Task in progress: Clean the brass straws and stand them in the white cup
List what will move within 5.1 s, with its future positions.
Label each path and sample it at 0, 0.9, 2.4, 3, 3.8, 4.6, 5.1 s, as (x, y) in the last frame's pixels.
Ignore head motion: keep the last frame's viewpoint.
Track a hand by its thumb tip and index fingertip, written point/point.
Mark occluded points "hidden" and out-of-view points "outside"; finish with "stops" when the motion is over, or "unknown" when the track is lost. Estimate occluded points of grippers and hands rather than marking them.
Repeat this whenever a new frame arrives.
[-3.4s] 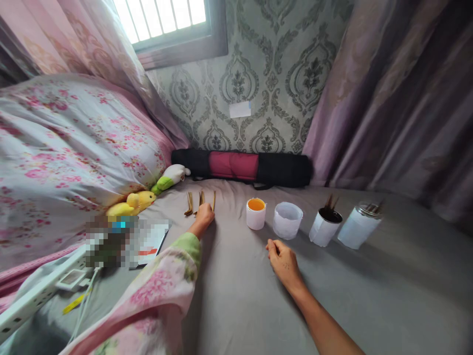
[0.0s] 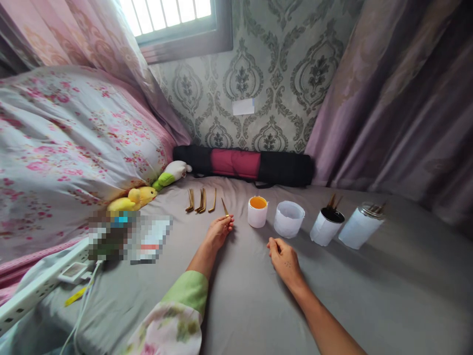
bent brass straw: (225, 209) (229, 217) (255, 211) (275, 219) (283, 229) (284, 228) (287, 231)
left hand: (232, 218)/(233, 216) (239, 226)/(239, 225) (251, 239)/(258, 232) (254, 245)/(263, 238) (258, 249)/(267, 244) stops
right hand: (271, 239)/(268, 249) (270, 240)/(268, 249) (272, 239)/(267, 241) (274, 239)/(269, 236) stops

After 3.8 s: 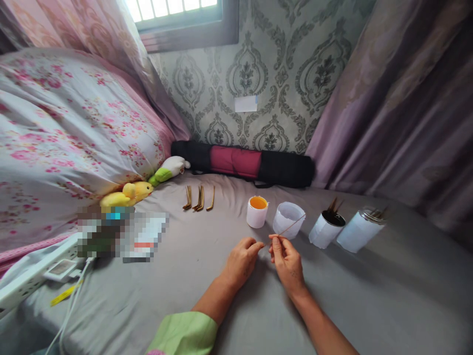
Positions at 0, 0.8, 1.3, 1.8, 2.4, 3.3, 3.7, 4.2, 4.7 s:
bent brass straw: (284, 231) (285, 230) (288, 233) (290, 234) (285, 238) (288, 238) (288, 241) (284, 245) (288, 248)
left hand: (258, 251)/(267, 246) (260, 252)/(266, 250) (261, 251)/(267, 248) (265, 256)/(269, 250) stops
right hand: (275, 241)/(270, 237) (272, 241)/(269, 239) (274, 241)/(270, 239) (278, 241)/(273, 239) (278, 242)/(274, 240) (281, 240)/(278, 241) (290, 236)/(286, 239) (310, 234)/(302, 234) (327, 236)/(316, 236)

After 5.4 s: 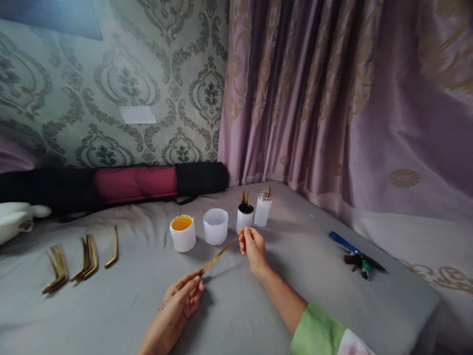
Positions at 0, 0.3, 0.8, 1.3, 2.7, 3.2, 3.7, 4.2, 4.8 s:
bent brass straw: (221, 253) (222, 252) (241, 237) (259, 211) (255, 198) (252, 200) stops
left hand: (202, 279)/(202, 271) (203, 278)/(203, 271) (192, 276)/(196, 270) (188, 275)/(192, 269) stops
right hand: (246, 227)/(241, 232) (247, 227)/(242, 232) (265, 214)/(261, 218) (286, 189)/(282, 195) (265, 180)/(261, 184) (258, 185)/(254, 188) (255, 187)/(251, 191) stops

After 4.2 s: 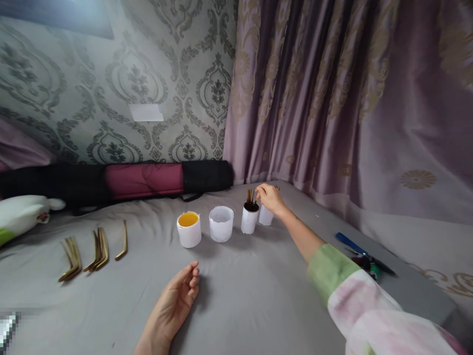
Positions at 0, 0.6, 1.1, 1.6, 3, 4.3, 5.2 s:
right hand: (259, 188)/(255, 192) (259, 188)/(255, 193) (258, 189)/(254, 193) (255, 191)/(251, 198) (255, 198)/(253, 203) unknown

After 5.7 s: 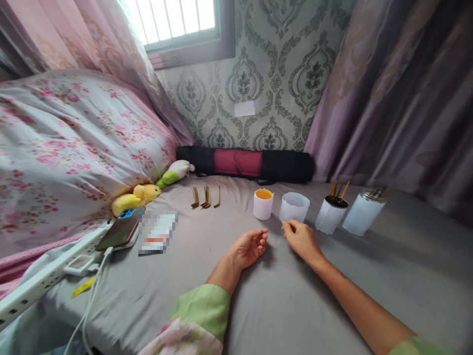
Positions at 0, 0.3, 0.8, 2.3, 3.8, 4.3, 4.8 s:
left hand: (264, 232)/(266, 231) (265, 232)/(267, 231) (267, 232)/(268, 231) (225, 210)/(227, 208) (218, 205)/(219, 203) stops

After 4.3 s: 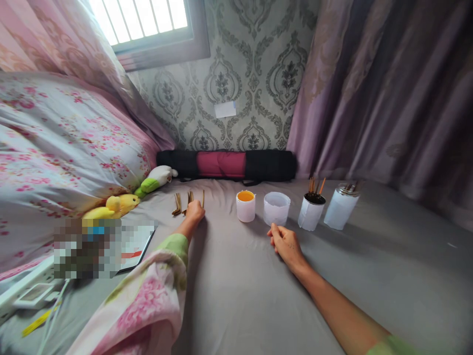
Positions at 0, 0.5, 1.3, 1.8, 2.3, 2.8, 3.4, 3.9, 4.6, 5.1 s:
bent brass straw: hidden hidden hidden (192, 196) (200, 199) (208, 203) (215, 210) (222, 217) (222, 216) (229, 205)

